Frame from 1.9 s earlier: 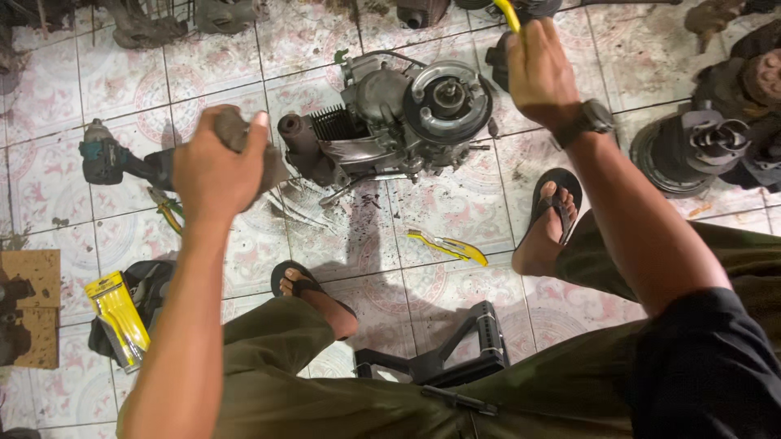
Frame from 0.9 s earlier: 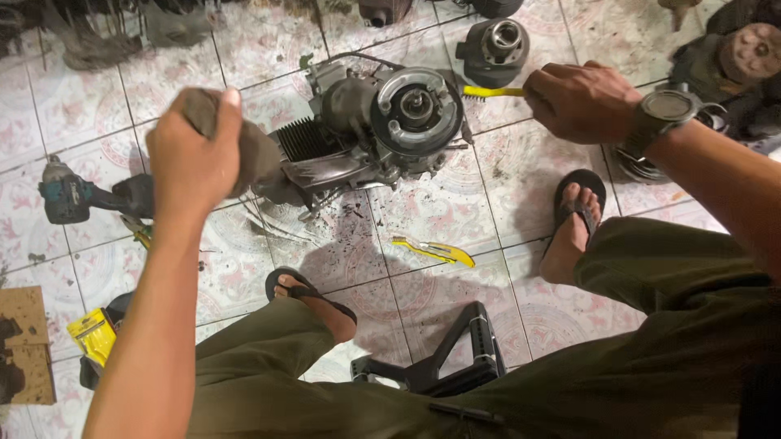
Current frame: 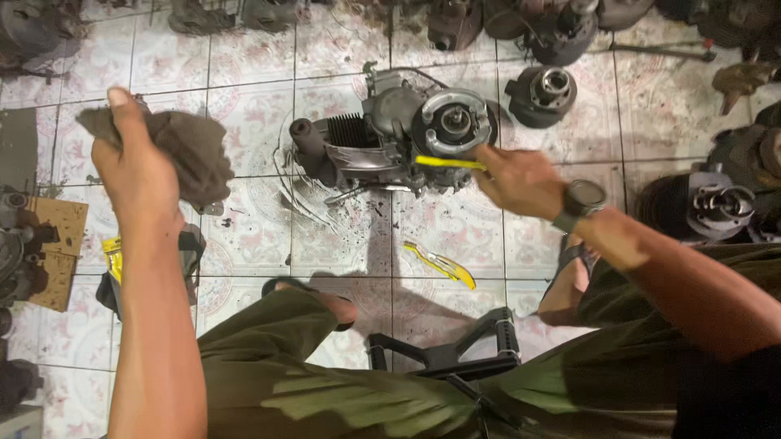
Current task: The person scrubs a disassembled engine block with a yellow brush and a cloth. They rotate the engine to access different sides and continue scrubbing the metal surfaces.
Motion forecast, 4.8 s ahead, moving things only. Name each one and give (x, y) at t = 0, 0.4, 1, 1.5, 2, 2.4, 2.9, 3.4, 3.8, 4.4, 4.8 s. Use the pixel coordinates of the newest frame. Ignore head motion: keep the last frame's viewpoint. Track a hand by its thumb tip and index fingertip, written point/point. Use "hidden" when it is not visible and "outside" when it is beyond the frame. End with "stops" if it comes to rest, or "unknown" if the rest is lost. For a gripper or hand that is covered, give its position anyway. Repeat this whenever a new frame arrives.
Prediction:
yellow wire brush: (464, 163) (381, 158) (374, 163) (355, 157) (361, 169) (357, 170) (353, 162) (355, 184) (350, 175) (379, 178) (355, 162)
dirty brown cloth: (177, 149) (192, 177) (187, 161) (312, 130) (331, 127) stops
left hand: (113, 94)/(147, 130) (177, 139)/(178, 151) (187, 129)/(186, 154) (324, 136)/(331, 120) (338, 135)/(335, 130) (330, 134)/(332, 135) (327, 131)/(335, 134) (326, 136)/(331, 134) (315, 139)/(332, 120) (315, 134)/(329, 114) (300, 134)/(337, 104)
right hand: (473, 171)/(475, 158) (399, 168)/(405, 163) (411, 153)/(400, 159) (392, 166)/(379, 158) (384, 178)/(385, 175) (384, 170)/(383, 172) (383, 165)/(378, 169) (388, 192)/(385, 195) (370, 164)/(360, 167) (394, 171)/(388, 171) (379, 158)/(386, 168)

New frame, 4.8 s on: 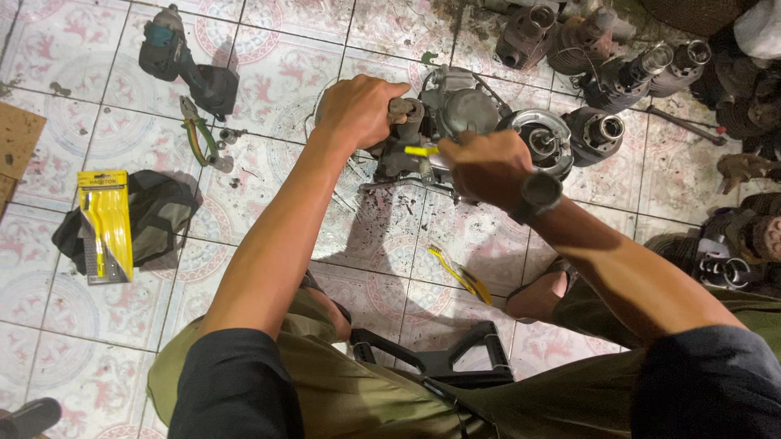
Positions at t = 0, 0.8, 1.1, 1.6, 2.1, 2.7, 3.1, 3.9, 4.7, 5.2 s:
yellow wire brush: (427, 151) (429, 167) (428, 165) (436, 164) (440, 168) (435, 180) (448, 173) (434, 179) (445, 198) (421, 158)
left hand: (363, 113)/(405, 88) (368, 114)/(400, 97) (383, 119)/(404, 97) (374, 117)/(402, 97) (364, 109)/(402, 98) (372, 116)/(403, 98) (367, 114)/(402, 96) (373, 116)/(401, 100) (378, 119)/(402, 96) (368, 109)/(400, 99)
right hand: (453, 149)/(461, 161) (459, 159)/(445, 148) (462, 161)/(467, 169) (454, 157)/(462, 165) (466, 152)/(447, 146) (460, 160)/(462, 159) (467, 161)/(480, 174) (456, 165)/(434, 144) (467, 194)/(471, 204) (445, 157)/(456, 161)

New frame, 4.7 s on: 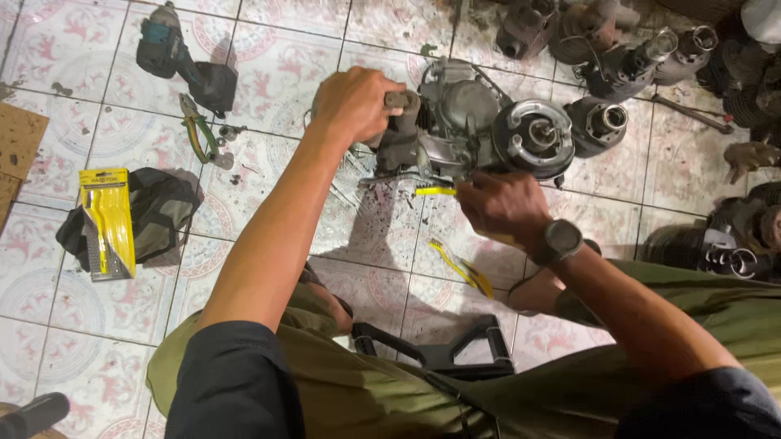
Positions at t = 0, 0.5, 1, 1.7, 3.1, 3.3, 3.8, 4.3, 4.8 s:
yellow wire brush: (444, 191) (420, 151) (421, 133) (433, 115) (415, 124) (417, 111) (448, 103) (427, 119) (425, 131)
dirty brown cloth: (394, 100) (394, 102) (394, 99) (393, 101) (394, 97) (392, 101) (356, 80) (318, 91) (321, 92)
grey metal engine block: (465, 122) (458, 122) (449, 154) (447, 136) (462, 99) (460, 102) (451, 114) stops
left hand: (377, 113)/(401, 90) (367, 104)/(399, 93) (364, 110)/(402, 90) (378, 113)/(403, 106) (383, 108)/(399, 107) (382, 108)/(401, 100) (344, 84)/(355, 100) (302, 98)/(329, 73) (297, 95)/(322, 80)
right hand: (467, 187)/(471, 198) (444, 151)/(455, 154) (453, 114)/(439, 116) (437, 112)/(447, 72) (422, 134)/(421, 127) (417, 115)/(422, 119) (458, 100)/(447, 96) (431, 121)/(420, 114) (425, 131)/(415, 135)

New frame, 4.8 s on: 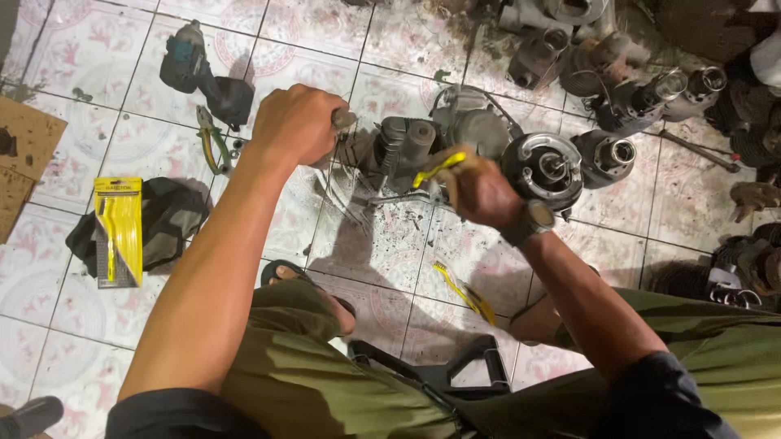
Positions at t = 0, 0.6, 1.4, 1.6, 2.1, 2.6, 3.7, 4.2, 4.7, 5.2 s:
yellow wire brush: (439, 167) (451, 146) (440, 168) (442, 164) (448, 152) (447, 147) (422, 181) (418, 192) (415, 188) (414, 184)
dirty brown cloth: (339, 122) (327, 121) (314, 120) (316, 117) (314, 117) (319, 114) (318, 120) (320, 126) (317, 120) (313, 126)
left hand: (316, 125)/(341, 110) (308, 130)/(324, 130) (309, 124)/(318, 106) (308, 127)/(318, 112) (304, 126)/(316, 109) (299, 130)/(316, 117) (294, 130)/(310, 111) (296, 133)/(311, 122) (293, 134)/(306, 129) (290, 134)/(303, 125)
right hand: (439, 167)/(429, 170) (461, 146)/(453, 138) (448, 167)/(440, 163) (451, 163)/(446, 163) (451, 156)/(442, 150) (443, 154)/(436, 164) (427, 176)/(423, 171) (436, 193)/(422, 187) (426, 189)/(426, 188) (430, 184)/(427, 182)

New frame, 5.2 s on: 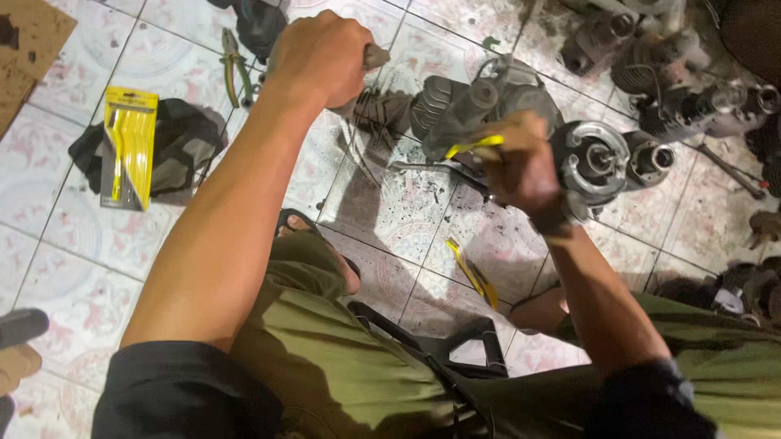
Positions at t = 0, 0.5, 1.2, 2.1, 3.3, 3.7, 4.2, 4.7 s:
yellow wire brush: (475, 144) (492, 130) (485, 127) (495, 134) (484, 136) (501, 128) (490, 128) (477, 122)
left hand: (347, 62)/(362, 56) (355, 66)/(371, 38) (349, 70)/(368, 47) (347, 64)/(366, 47) (343, 66)/(359, 59) (343, 61)/(363, 49) (343, 65)/(359, 45) (334, 71)/(351, 67)
right hand: (493, 147)/(489, 145) (498, 135)/(492, 126) (473, 127)/(470, 127) (495, 129)/(474, 136) (506, 147)/(491, 138) (505, 126)/(496, 135) (501, 132)/(506, 132) (499, 112)/(498, 111)

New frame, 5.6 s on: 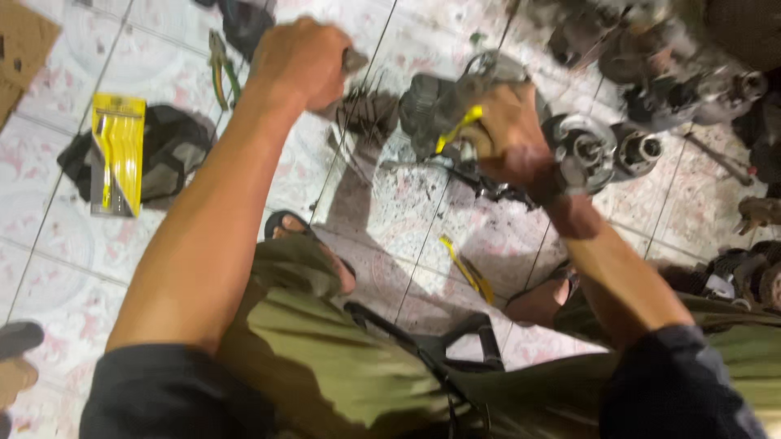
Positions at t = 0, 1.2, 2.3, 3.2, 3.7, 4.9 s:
yellow wire brush: (459, 127) (474, 149) (456, 139) (460, 148) (470, 151) (501, 111)
dirty brown cloth: (350, 63) (367, 64) (367, 53) (376, 59) (394, 113) (400, 123)
grey metal engine block: (470, 122) (470, 122) (528, 119) (535, 121) (535, 120) (514, 138)
left hand: (326, 71)/(341, 61) (344, 74)/(360, 60) (405, 77)/(471, 84) (398, 83)/(471, 89) (402, 84)/(468, 85) (404, 92)/(465, 84)
right hand: (468, 117)/(461, 120) (496, 175)/(499, 168) (464, 189)/(463, 153) (465, 194)/(464, 163) (483, 193)/(478, 160) (514, 95)/(526, 102)

